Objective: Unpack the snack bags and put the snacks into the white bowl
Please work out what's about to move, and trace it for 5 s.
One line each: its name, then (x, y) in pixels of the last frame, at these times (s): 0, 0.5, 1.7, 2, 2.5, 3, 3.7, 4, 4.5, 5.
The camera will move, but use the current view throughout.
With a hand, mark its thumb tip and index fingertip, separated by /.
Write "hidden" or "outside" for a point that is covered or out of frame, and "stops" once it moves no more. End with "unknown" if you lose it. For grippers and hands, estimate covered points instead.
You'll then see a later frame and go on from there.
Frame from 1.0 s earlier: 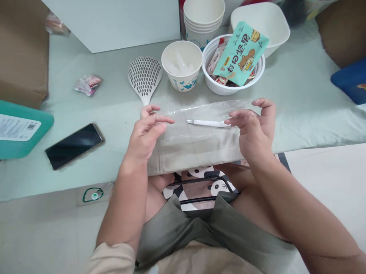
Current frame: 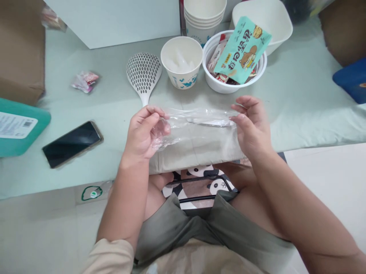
clear plastic wrap: (196, 126) (175, 135) (190, 120) (188, 116) (189, 124) (189, 125) (185, 126) (188, 121) (191, 153) (182, 130)
left hand: (167, 112)/(160, 118) (138, 111)/(153, 124) (166, 124)/(152, 105) (166, 124)/(156, 107) (166, 123)/(164, 119) (160, 119)/(159, 118) (157, 117)/(154, 124) (166, 124)/(156, 119) (183, 145)/(185, 139) (168, 118)/(160, 117)
right hand: (235, 116)/(237, 102) (214, 130)/(212, 102) (212, 119)/(219, 116) (209, 122)/(217, 109) (209, 124)/(210, 120) (217, 118)/(220, 116) (213, 121)/(220, 130) (215, 121)/(221, 114) (183, 154)/(184, 145) (197, 145)/(203, 143)

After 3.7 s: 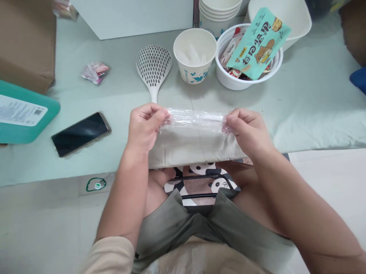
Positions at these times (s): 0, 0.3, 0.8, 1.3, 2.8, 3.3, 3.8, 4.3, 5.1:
clear plastic wrap: (196, 119) (198, 115) (200, 147) (192, 123) (186, 125) (199, 148) (179, 127) (188, 137) (217, 131)
left hand: (168, 109)/(165, 116) (176, 117)/(166, 111) (192, 139)/(194, 133) (179, 111)/(171, 109) (173, 111)/(160, 99) (194, 117)/(186, 109) (168, 90)/(155, 93) (178, 102)/(170, 101) (202, 126)/(203, 131)
right hand: (225, 115)/(231, 125) (226, 116)/(233, 109) (192, 148)/(193, 139) (207, 140)/(212, 138) (223, 125)/(224, 119) (190, 149)/(194, 156) (183, 156)/(187, 165) (199, 179)/(179, 180) (213, 134)/(183, 133)

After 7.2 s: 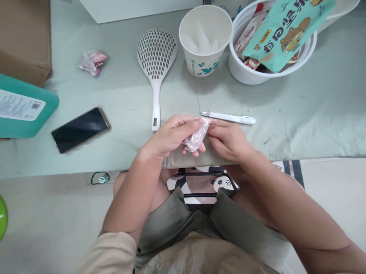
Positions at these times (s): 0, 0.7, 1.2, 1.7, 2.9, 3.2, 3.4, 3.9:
clear plastic wrap: (197, 134) (210, 119) (208, 120) (207, 122) (204, 116) (201, 112) stops
left hand: (214, 118)/(213, 133) (210, 139)/(212, 136) (212, 130)/(215, 139) (213, 133)/(219, 114) (218, 121)/(211, 117) (212, 110)/(205, 111) (214, 111)/(206, 110) (218, 118)/(210, 114)
right hand: (210, 134)/(198, 139) (216, 133)/(197, 121) (215, 134)/(203, 134) (212, 135)/(208, 141) (205, 124)/(209, 120) (209, 118)/(211, 118) (209, 119)/(209, 122) (206, 121)/(204, 123)

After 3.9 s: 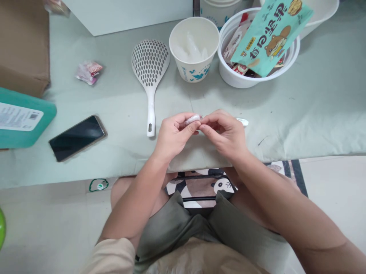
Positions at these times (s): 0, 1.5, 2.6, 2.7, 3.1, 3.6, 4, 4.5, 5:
clear plastic wrap: (193, 119) (176, 118) hidden hidden hidden hidden hidden hidden hidden
red and pink snacks in clear wrap: (89, 72) (89, 72) (89, 72) (89, 72) (89, 72) (89, 72) (89, 72) (99, 83) (143, 116)
left hand: (208, 123)/(202, 119) (180, 122)/(183, 127) (164, 112)/(167, 112) (164, 115)/(162, 116) (128, 98)/(134, 109) (69, 91)/(87, 94) (61, 103)/(77, 90) (60, 101)/(70, 92) (36, 81)/(60, 89)
right hand: (198, 126)/(197, 127) (167, 119)/(178, 121) (193, 75)/(201, 72) (189, 78)/(197, 81) (158, 103)/(169, 115) (117, 115)/(121, 120) (103, 88)/(79, 78) (105, 92)/(97, 86) (135, 127)/(134, 115)

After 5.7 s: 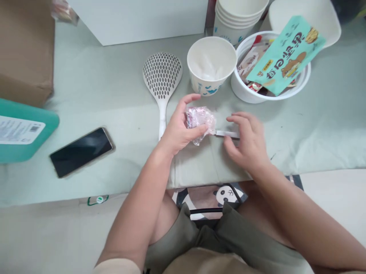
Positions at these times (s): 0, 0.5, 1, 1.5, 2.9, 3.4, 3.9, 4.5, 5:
white utility knife: (232, 135) (231, 126) (210, 140) (203, 146) (232, 147) stops
red and pink snacks in clear wrap: (200, 123) (194, 117) (197, 123) (195, 119) (209, 127) (209, 130) (202, 124) (202, 129) (188, 120)
left hand: (213, 126)/(200, 97) (208, 126)/(192, 99) (195, 111)/(198, 109) (189, 104)/(195, 106) (210, 106)/(215, 111) (222, 133)/(212, 111) (208, 124)/(201, 114) (207, 114)/(210, 119) (177, 97)/(186, 105)
right hand: (225, 136)/(223, 122) (228, 131)/(226, 124) (204, 131)/(203, 137) (192, 138)/(195, 146) (211, 139)/(212, 130) (242, 109)/(237, 121) (253, 108)/(246, 112) (208, 140)/(207, 143) (205, 153)/(204, 158)

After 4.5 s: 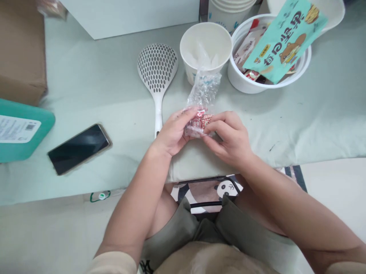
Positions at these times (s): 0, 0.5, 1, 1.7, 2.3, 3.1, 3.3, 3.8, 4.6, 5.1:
red and pink snacks in clear wrap: (198, 122) (183, 114) (192, 121) (206, 129) (225, 115) (213, 131) (211, 131) (210, 126) (211, 128) (210, 123)
left hand: (202, 106)/(205, 111) (170, 90)/(180, 97) (177, 91)/(195, 101) (205, 108)/(211, 107) (204, 122)/(201, 126) (209, 119)/(192, 117) (191, 100)/(185, 117) (203, 113)/(193, 120) (203, 109)/(198, 126) (179, 106)/(178, 115)
right hand: (204, 133)/(203, 136) (201, 146)/(200, 151) (210, 127)/(214, 114) (209, 123)/(212, 123) (227, 108)/(235, 106) (210, 126)/(220, 126) (210, 128)/(217, 125) (213, 119)/(218, 115) (220, 111)/(221, 100) (243, 102)/(230, 93)

